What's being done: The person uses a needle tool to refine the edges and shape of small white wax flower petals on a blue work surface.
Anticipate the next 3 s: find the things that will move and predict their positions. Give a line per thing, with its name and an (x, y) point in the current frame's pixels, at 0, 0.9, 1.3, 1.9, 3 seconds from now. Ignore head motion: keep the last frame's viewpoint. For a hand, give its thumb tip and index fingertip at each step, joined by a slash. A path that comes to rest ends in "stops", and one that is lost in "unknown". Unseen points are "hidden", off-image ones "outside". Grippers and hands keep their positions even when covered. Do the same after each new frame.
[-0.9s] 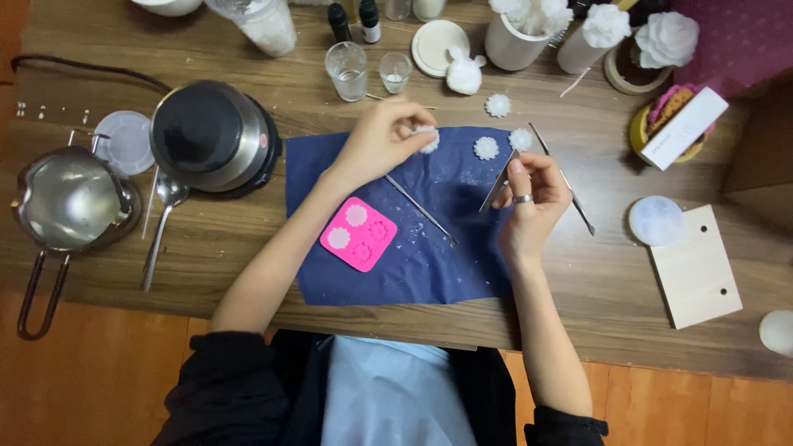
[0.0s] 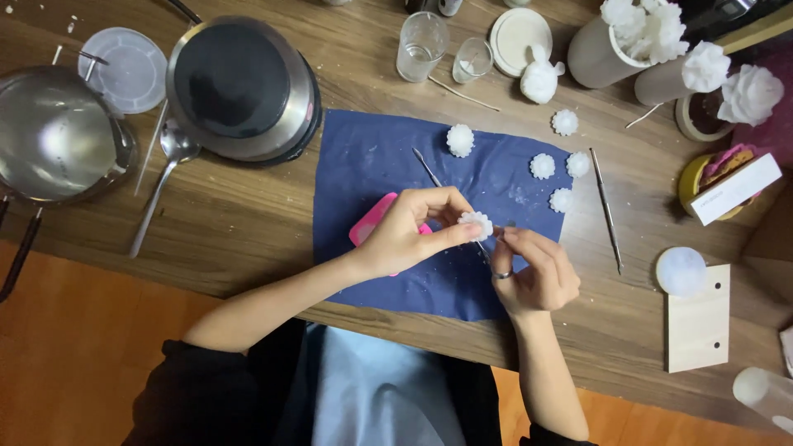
small white wax flower: (475, 225) (484, 215) (486, 222) (476, 214) (470, 198)
metal tweezers: (503, 232) (497, 237) (493, 245) (513, 236) hidden
left hand: (479, 230)/(477, 226) (476, 237)/(487, 197) (479, 241)/(491, 208) (468, 222)/(472, 200) (461, 206)/(483, 174)

